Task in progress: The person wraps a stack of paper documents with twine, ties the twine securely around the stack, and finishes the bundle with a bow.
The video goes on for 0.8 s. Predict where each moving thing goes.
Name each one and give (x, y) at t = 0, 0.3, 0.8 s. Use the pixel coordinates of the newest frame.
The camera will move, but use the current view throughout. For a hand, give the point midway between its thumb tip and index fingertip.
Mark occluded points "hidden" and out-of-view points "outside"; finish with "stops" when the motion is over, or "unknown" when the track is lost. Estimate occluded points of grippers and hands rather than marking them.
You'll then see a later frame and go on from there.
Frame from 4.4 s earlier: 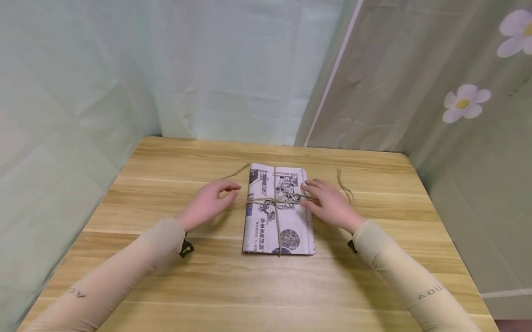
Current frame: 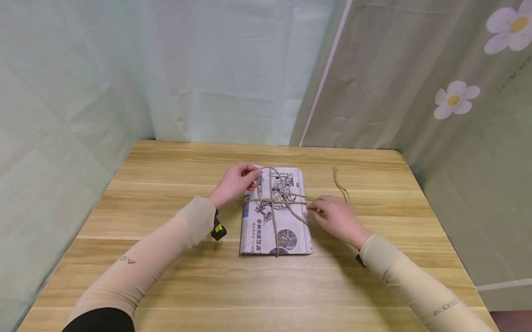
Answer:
right hand: (301, 212) (337, 190) (329, 169)

